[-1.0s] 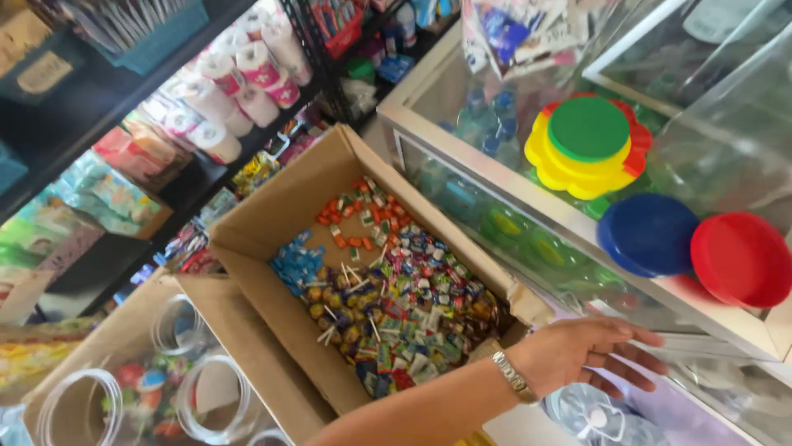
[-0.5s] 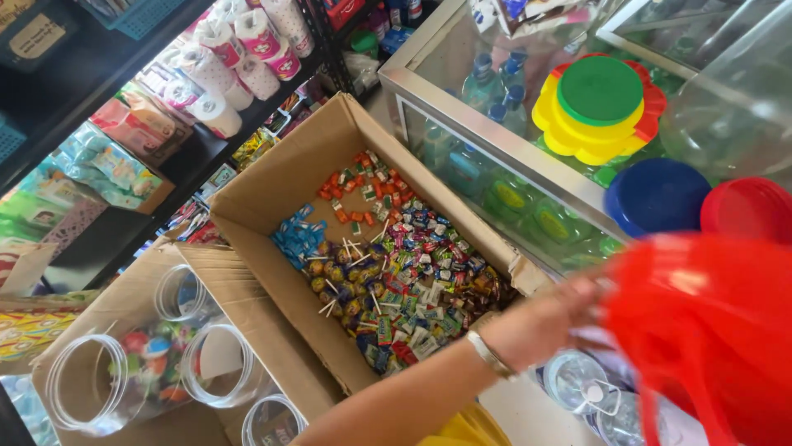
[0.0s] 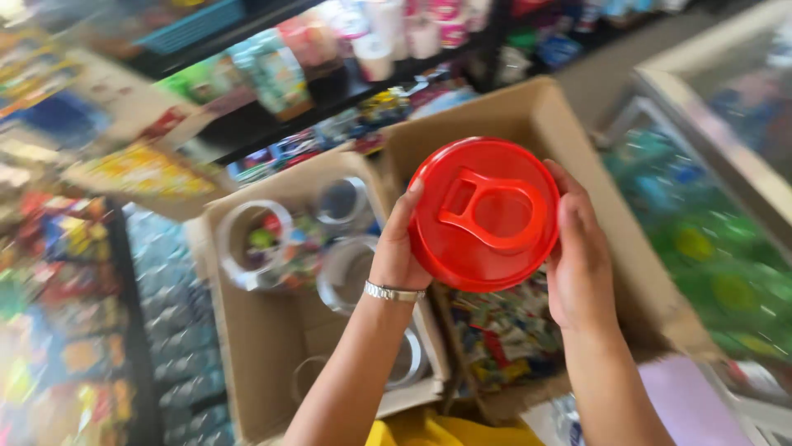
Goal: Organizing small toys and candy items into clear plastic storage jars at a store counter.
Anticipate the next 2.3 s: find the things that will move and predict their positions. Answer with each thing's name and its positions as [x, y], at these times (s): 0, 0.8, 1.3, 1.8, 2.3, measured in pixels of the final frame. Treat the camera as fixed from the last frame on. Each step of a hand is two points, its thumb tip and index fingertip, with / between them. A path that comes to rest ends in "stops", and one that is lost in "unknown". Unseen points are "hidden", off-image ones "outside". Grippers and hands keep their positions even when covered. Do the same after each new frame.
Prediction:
red jar lid with handle: [484, 214] [269, 239] [278, 238] [287, 247] [286, 251]
left hand: [411, 187]/[442, 169] [261, 263]/[215, 235] [284, 283]/[233, 229] [299, 298]/[228, 236] [302, 299]/[224, 241]
right hand: [571, 201]/[549, 168] [285, 210]/[288, 189] [281, 207]/[274, 186] [256, 211]/[253, 207] [243, 235]/[244, 234]

